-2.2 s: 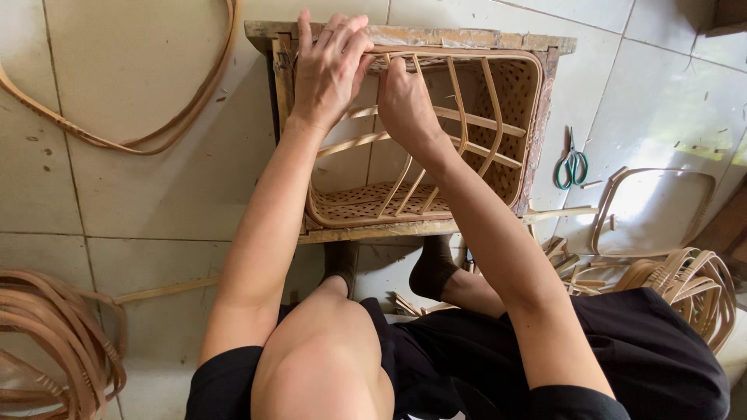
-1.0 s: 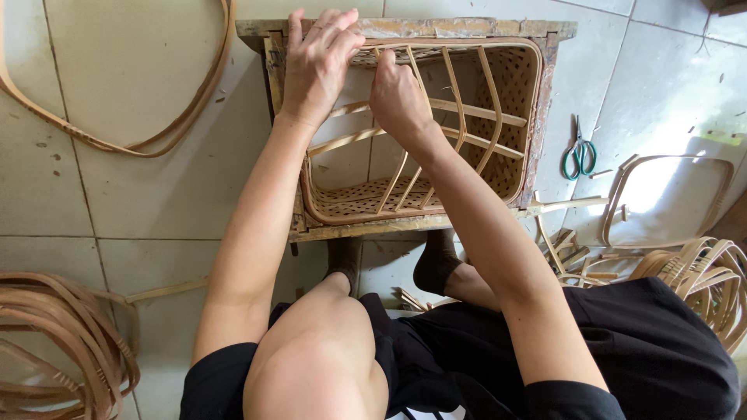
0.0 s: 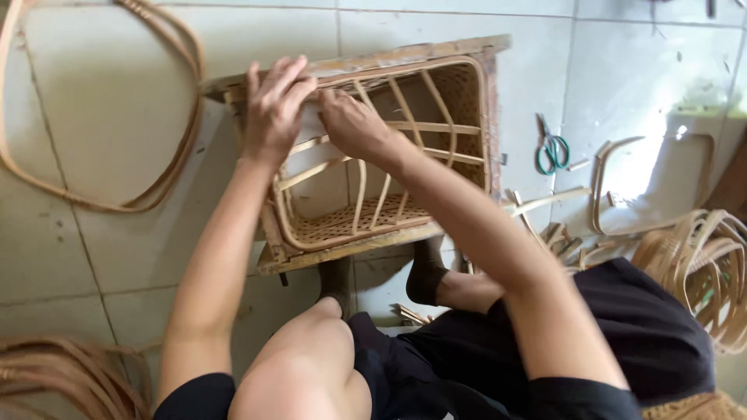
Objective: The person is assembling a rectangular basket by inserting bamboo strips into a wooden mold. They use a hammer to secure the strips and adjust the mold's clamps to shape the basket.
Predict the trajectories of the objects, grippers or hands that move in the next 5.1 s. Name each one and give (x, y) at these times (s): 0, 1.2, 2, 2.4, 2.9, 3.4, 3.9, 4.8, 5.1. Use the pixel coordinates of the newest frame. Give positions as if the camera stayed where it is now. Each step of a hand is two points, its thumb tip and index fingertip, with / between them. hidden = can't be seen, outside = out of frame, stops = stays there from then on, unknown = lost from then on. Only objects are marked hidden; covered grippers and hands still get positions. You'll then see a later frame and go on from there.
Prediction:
large wooden mold with woven basket: (373, 157) (371, 149) (359, 157) (361, 161) (361, 156) (361, 149) (358, 143) stops
hammer with wooden handle: hidden (717, 174) hidden hidden hidden outside (553, 334) hidden (13, 398)
bent bamboo strip: (362, 173) (344, 158) stops
left hand: (300, 83)/(314, 80) (255, 97)/(267, 77) (261, 82)/(276, 82) (265, 83)/(280, 77) (268, 83)/(285, 75) (282, 220)/(240, 186) (278, 219)/(252, 189) (204, 215)/(239, 192) (264, 219)/(243, 196)
right hand: (322, 104)/(321, 98) (536, 200)/(535, 190) (408, 149)/(401, 112) (405, 157)/(396, 120) (511, 153)/(527, 121) (526, 226)/(539, 199) (482, 264)/(482, 239) (375, 227)/(344, 204) (343, 184)/(319, 157)

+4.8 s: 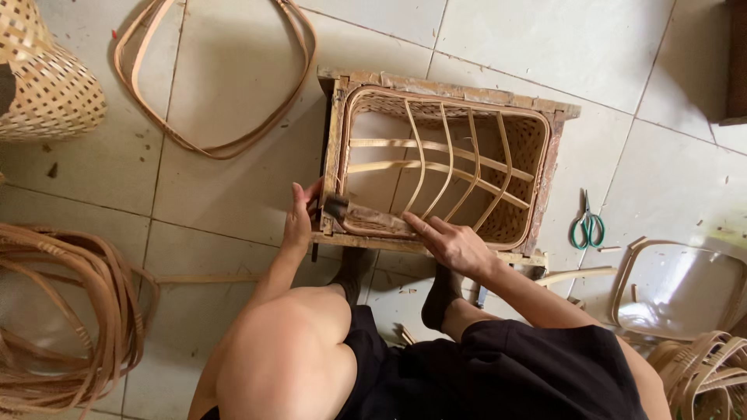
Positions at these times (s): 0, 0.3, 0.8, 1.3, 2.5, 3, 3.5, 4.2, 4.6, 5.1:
large wooden mold with woven basket: (441, 169) (438, 169) (437, 170) (437, 181) (434, 195) (413, 206) (433, 191) (432, 189) (442, 177) (434, 181)
hammer with wooden handle: (373, 218) (346, 161) (369, 111) (595, 47) (603, 150) (668, 142) (668, 142) (668, 142) (617, 138) (670, 186)
left hand: (296, 189)/(324, 183) (340, 208)/(327, 187) (342, 206)/(327, 181) (364, 160)/(358, 113) (386, 131)/(389, 107) (309, 126)/(298, 106) (302, 166)/(303, 160) (323, 169)/(322, 160) (353, 135)/(329, 107) (428, 264)/(452, 238)
right hand: (430, 246)/(413, 215) (417, 198)/(409, 168) (433, 154)/(429, 125) (547, 183)/(559, 162) (549, 234)/(564, 233) (542, 211)/(539, 201) (543, 223)/(544, 216) (538, 216)/(547, 201) (568, 191)/(586, 183) (703, 219)/(683, 241)

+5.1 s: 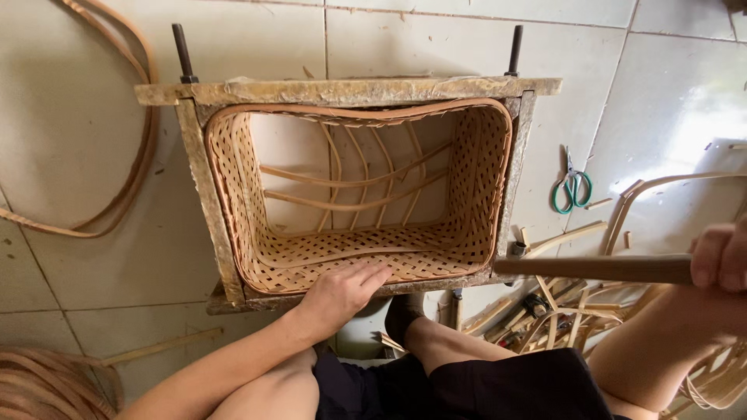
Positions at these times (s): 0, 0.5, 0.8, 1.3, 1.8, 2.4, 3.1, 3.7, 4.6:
large wooden mold with woven basket: (356, 192) (348, 196) (355, 193) (372, 193) (355, 191) (345, 204) (376, 227) (376, 227) (386, 169)
hammer with wooden handle: (642, 268) (489, 272) (423, 291) (269, 358) outside (223, 306) (643, 201) (555, 224) (534, 224)
left hand: (369, 295)/(389, 263) (230, 180)/(186, 145) (231, 166)/(183, 132) (222, 157)/(181, 125) (220, 157)/(172, 125) (214, 158)/(160, 129) (170, 150)/(161, 122) (159, 183)/(160, 173) (194, 180)/(189, 163)
right hand: (701, 210)/(673, 236) (462, 260)/(466, 280) (403, 282)/(418, 287) (314, 267)/(325, 269) (293, 208)/(293, 220) (322, 161)/(325, 149) (620, 171)/(628, 177) (555, 169)/(572, 157) (580, 155)/(577, 142)

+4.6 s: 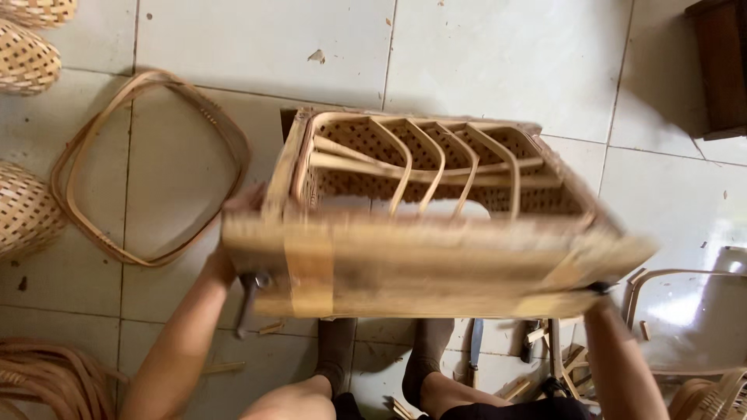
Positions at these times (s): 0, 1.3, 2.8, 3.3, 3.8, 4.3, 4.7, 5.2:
large wooden mold with woven basket: (426, 216) (401, 221) (389, 224) (377, 219) (274, 53) outside outside hidden
pair of bamboo rim hoops: (149, 167) (149, 167) (149, 167) (131, 144) (118, 116) (401, 151) (557, 220) outside
left hand: (279, 213)/(278, 201) (408, 250)/(423, 231) (201, 228)/(178, 207) (175, 231)/(171, 223) (189, 265)/(183, 258) (312, 240)/(334, 226) (427, 252)/(445, 247) (483, 357)/(510, 386)
right hand: (580, 233)/(578, 224) (508, 261)/(512, 238) (454, 299)/(457, 282) (429, 301)/(425, 277) (352, 154)/(348, 123) (511, 227)/(503, 202) (580, 304)/(582, 291) outside

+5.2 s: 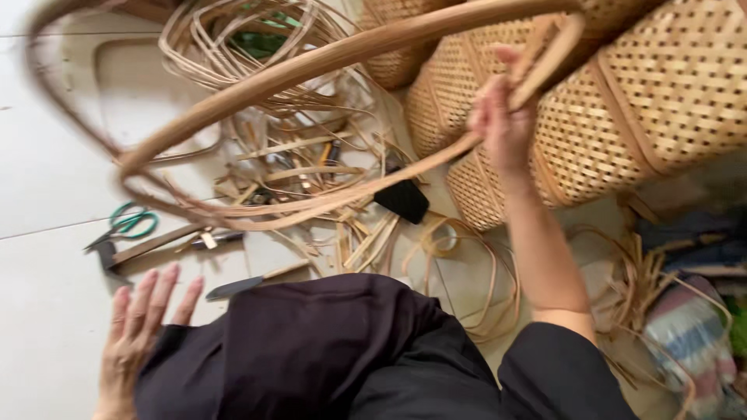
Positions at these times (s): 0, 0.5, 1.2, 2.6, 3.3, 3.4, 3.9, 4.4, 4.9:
hammer with wooden handle: (152, 245) (152, 245) (152, 245) (122, 100) hidden hidden hidden (194, 110) (194, 110)
pair of bamboo rim hoops: (303, 111) (561, 182) hidden hidden hidden hidden hidden hidden hidden
small wooden mold with woven basket: outside outside outside hidden outside outside outside outside (85, 340)
green-handled scissors: (126, 225) (126, 225) (126, 225) (219, 104) (235, 103) stops
left hand: (179, 314)/(200, 278) (177, 299)/(166, 266) (85, 349)/(27, 350) unknown
right hand: (493, 83)/(482, 60) (619, 150)/(592, 126) (394, 173)/(365, 164) (195, 76)/(166, 52) outside outside outside (187, 263)/(159, 262) (240, 127)/(223, 129)

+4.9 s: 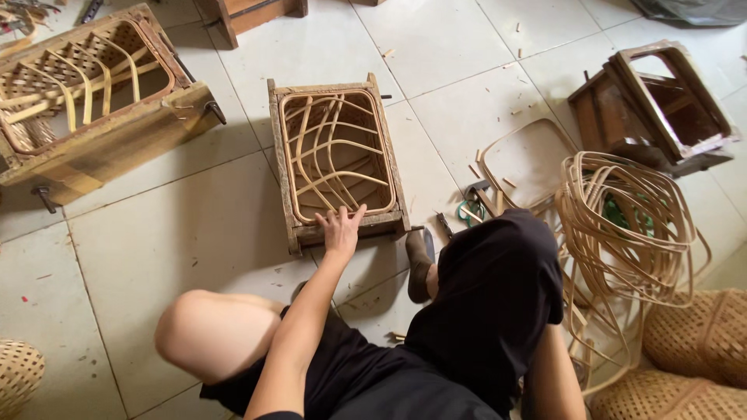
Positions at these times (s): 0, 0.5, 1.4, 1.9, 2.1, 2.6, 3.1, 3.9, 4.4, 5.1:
small wooden mold with woven basket: (338, 161) (331, 181) (318, 172) (315, 169) (310, 163) (304, 161) (287, 148) (305, 157) (298, 150) (301, 147)
bunch of bamboo bracing strips: (338, 152) (338, 152) (370, 196) (359, 161) (371, 177) (367, 151) (374, 168) (368, 192) (363, 196) (356, 209)
left hand: (353, 222)/(361, 204) (369, 228)/(375, 223) (327, 233)/(297, 221) (305, 211)/(281, 205) (304, 209)/(283, 205) (302, 206)/(281, 205) (298, 202)/(279, 204) (299, 207)/(279, 211) (296, 199)/(279, 207) (291, 198)/(282, 204)
right hand: (518, 221)/(508, 211) (444, 218)/(440, 211) (302, 214)/(311, 206) (305, 192)/(307, 183) (307, 198)/(319, 192) (306, 177)/(310, 165) (309, 183)/(304, 176) (330, 147)/(332, 150) (325, 151)/(329, 157) (302, 165)/(306, 172)

